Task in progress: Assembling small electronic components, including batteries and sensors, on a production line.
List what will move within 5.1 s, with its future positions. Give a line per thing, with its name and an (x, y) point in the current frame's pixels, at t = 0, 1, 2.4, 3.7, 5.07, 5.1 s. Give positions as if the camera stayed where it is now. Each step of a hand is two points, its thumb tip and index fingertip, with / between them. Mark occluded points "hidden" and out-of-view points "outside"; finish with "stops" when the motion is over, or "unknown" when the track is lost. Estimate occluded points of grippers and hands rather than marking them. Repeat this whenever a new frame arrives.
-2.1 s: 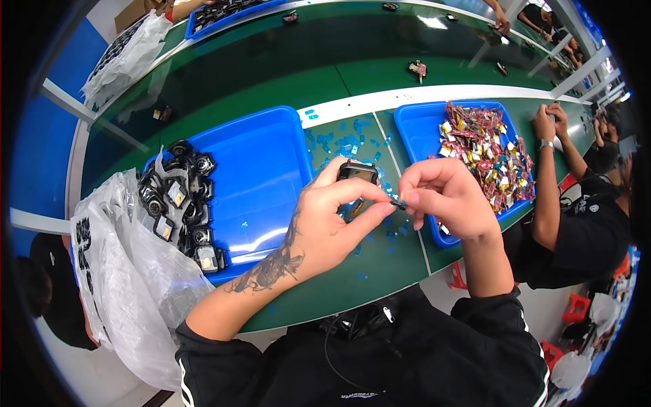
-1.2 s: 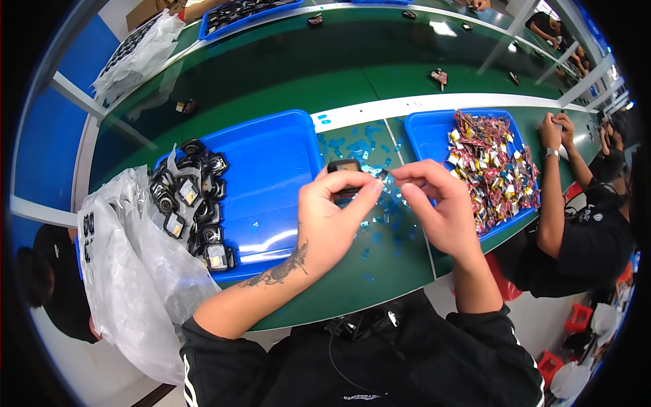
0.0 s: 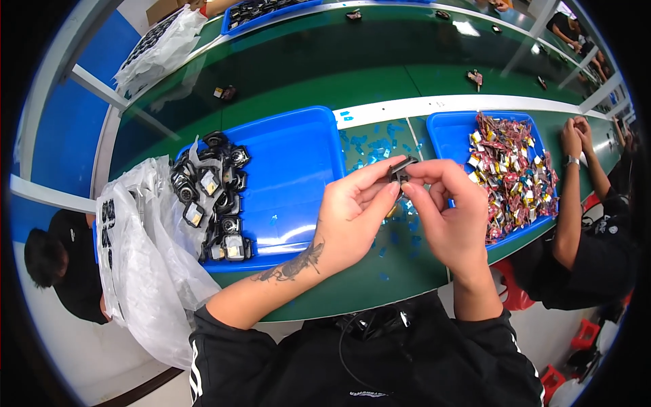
black plastic watch housing: (403, 168) (422, 177) (428, 177) (415, 190) (391, 82) (394, 81)
red circuit board with battery: (398, 191) (419, 207) (436, 216) (425, 185) (386, 76) (391, 74)
left hand: (395, 189)/(401, 158) (404, 199)/(410, 168) (394, 210)/(421, 195) (406, 208)/(411, 168) (233, 194)/(229, 180) (228, 190)/(226, 175)
right hand: (410, 187)/(413, 178) (417, 197)/(419, 187) (437, 201)/(441, 188) (424, 204)/(444, 171) (387, 87)/(398, 71) (393, 84)/(402, 70)

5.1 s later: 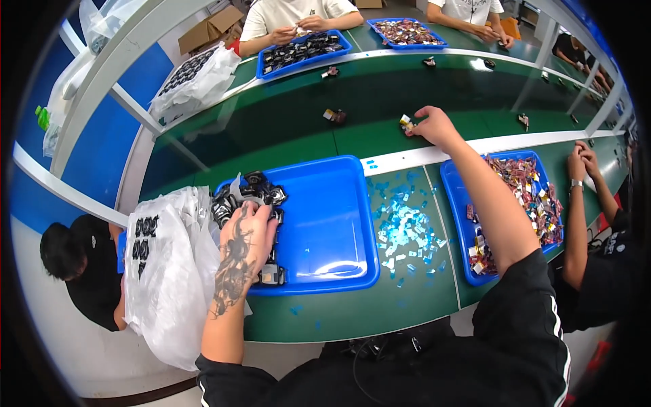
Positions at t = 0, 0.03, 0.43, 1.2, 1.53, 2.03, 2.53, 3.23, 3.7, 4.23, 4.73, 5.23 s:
black plastic watch housing: (410, 129) (413, 129) (452, 132) stops
red circuit board with battery: (406, 124) (410, 123) (451, 127) stops
black plastic watch housing: hidden hidden (241, 206) (234, 214) (316, 232) (412, 208) (416, 224) (417, 224) (392, 209) (394, 210) (416, 238) (407, 206)
red circuit board with battery: hidden hidden hidden hidden hidden (492, 242) (460, 240) (452, 236) (432, 209) (430, 207) (448, 246) (435, 240)
left hand: (269, 223)/(266, 211) (265, 220)/(264, 207) (240, 218)/(237, 197) (245, 219)/(235, 210) (325, 228)/(319, 224) (417, 203)/(420, 193) (437, 226)/(445, 220) (442, 241)/(442, 231) (425, 206)/(424, 201) (426, 211)/(425, 205) (438, 248)/(448, 233) (409, 208)/(411, 170)
right hand: (407, 133)/(417, 118) (412, 130)/(420, 117) (482, 162)/(482, 159) (504, 250)/(508, 246) (493, 257)/(490, 250) (505, 238)/(506, 234) (493, 231)/(489, 228) (449, 218)/(457, 215) (457, 213)/(454, 206) (474, 234)/(479, 228) (452, 237)/(447, 227) (442, 237)/(443, 228)

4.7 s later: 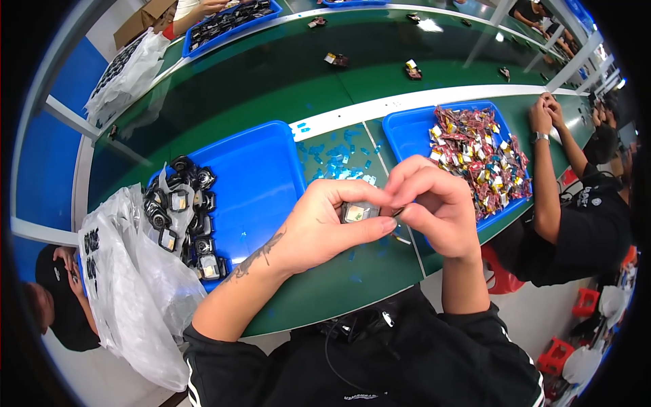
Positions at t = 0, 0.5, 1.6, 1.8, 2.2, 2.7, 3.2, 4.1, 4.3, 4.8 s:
black plastic watch housing: (358, 212) (339, 170) (359, 172) (359, 174) (377, 166) (382, 171) (393, 174) (375, 162) (379, 180) (374, 192)
red circuit board with battery: (398, 218) (382, 208) (374, 195) (358, 211) (375, 200) (379, 203) (387, 210) (387, 194) (387, 204) (387, 211)
left hand: (386, 221)/(396, 201) (344, 178)/(342, 132) (344, 164)/(352, 146) (348, 170)/(354, 153) (361, 185)/(363, 152) (366, 193)/(369, 157) (368, 199)/(372, 161) (352, 191)/(367, 157) (358, 204)/(387, 186) (368, 216)/(375, 202)
right hand: (402, 206)/(393, 195) (390, 206)/(390, 196) (386, 183)/(386, 170) (370, 189)/(367, 175) (384, 179)/(383, 168) (381, 186)/(384, 177) (382, 188)/(389, 184) (392, 201)/(396, 187) (397, 208)/(399, 192) (402, 197)/(403, 199)

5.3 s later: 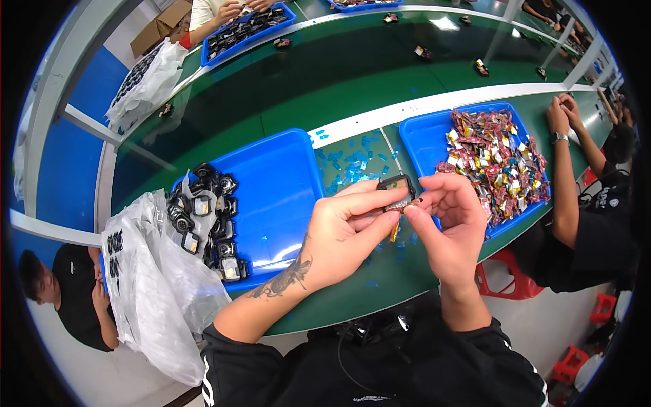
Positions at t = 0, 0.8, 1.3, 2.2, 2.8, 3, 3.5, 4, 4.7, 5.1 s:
black plastic watch housing: (397, 191) (338, 103) (363, 90) stops
red circuit board with battery: (401, 211) (332, 107) (357, 89) stops
black plastic watch housing: hidden hidden (205, 205) (357, 191) (376, 197) (374, 197) (377, 201) (343, 178) (349, 177) (349, 175)
red circuit board with battery: hidden hidden hidden (453, 179) (401, 207) (398, 205) (396, 220) (366, 184) (371, 190) (375, 187)
left hand: (393, 217)/(403, 188) (295, 197)/(287, 182) (230, 233)/(219, 218) (363, 182)/(367, 171) (399, 222)/(396, 210) (392, 215)/(393, 207) (390, 217)/(401, 216) (366, 188)/(376, 186) stops
right hand: (407, 210)/(420, 181) (379, 96)/(375, 72) (383, 74)/(390, 65) (457, 184)/(465, 174) (404, 201)/(407, 195) (400, 199)/(403, 193) (406, 201)/(402, 189) (408, 186)/(400, 172) (412, 185)/(401, 171) (447, 176)/(434, 161)

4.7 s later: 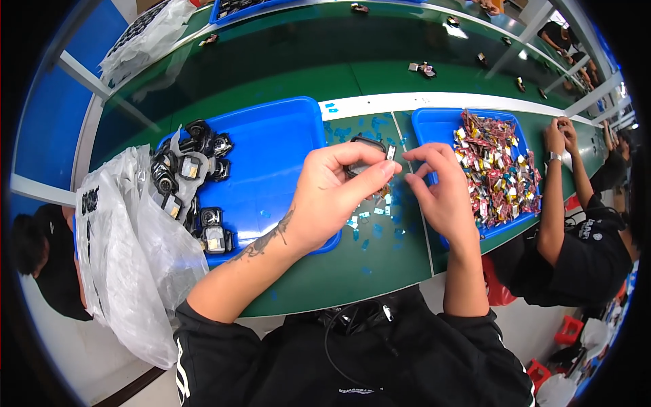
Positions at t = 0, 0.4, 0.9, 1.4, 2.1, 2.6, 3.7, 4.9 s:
black plastic watch housing: (366, 154) (363, 153) (387, 190) (365, 166) (395, 166) (396, 168) (401, 182) (401, 195)
red circuit board with battery: (388, 171) (388, 169) (409, 217) (411, 196) (390, 194) (393, 199) (419, 208) (414, 208)
left hand: (387, 169)/(395, 172) (390, 167)/(398, 169) (413, 210)/(415, 212) (374, 169)/(387, 149) (385, 192)/(398, 148) (379, 194)/(394, 152) (388, 207)/(407, 189) (399, 208)/(418, 179)
right hand: (418, 175)/(410, 159) (455, 171)/(446, 155) (422, 195)/(409, 177) (422, 194)/(423, 176) (399, 184)/(403, 176) (395, 186)/(400, 177) (420, 207)/(423, 195) (406, 194)/(430, 156)

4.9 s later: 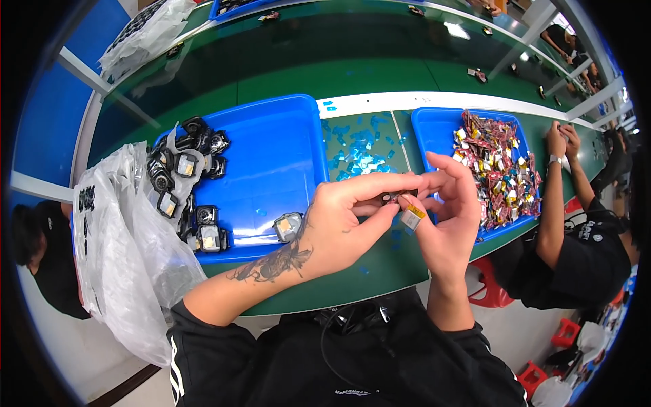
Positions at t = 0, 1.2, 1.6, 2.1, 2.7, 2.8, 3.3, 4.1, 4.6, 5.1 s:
black plastic watch housing: (397, 196) (400, 67) stops
red circuit board with battery: (410, 211) (403, 64) stops
black plastic watch housing: hidden (215, 182) (365, 148) (392, 181) (368, 160) (372, 169) (349, 148) (370, 180) (350, 174) (398, 181)
red circuit board with battery: hidden hidden (467, 171) (420, 194) (396, 174) (397, 189) (380, 162) (390, 203) (404, 200) (394, 205)
left hand: (395, 210)/(415, 180) (220, 184)/(215, 178) (370, 148)/(371, 133) (408, 216)/(414, 198) (395, 182)/(391, 181) (398, 188)/(392, 192) (378, 179)/(376, 179) (392, 209)/(386, 210) (354, 173)/(363, 152) (390, 201)/(397, 156)
right hand: (403, 195)/(428, 156) (431, 93)/(433, 92) (470, 175)/(473, 172) (429, 190)/(431, 183) (419, 185)/(414, 170) (413, 190)/(406, 172) (408, 186)/(409, 156) (407, 198)/(408, 168) (405, 207)/(409, 192) (400, 191)/(403, 179)

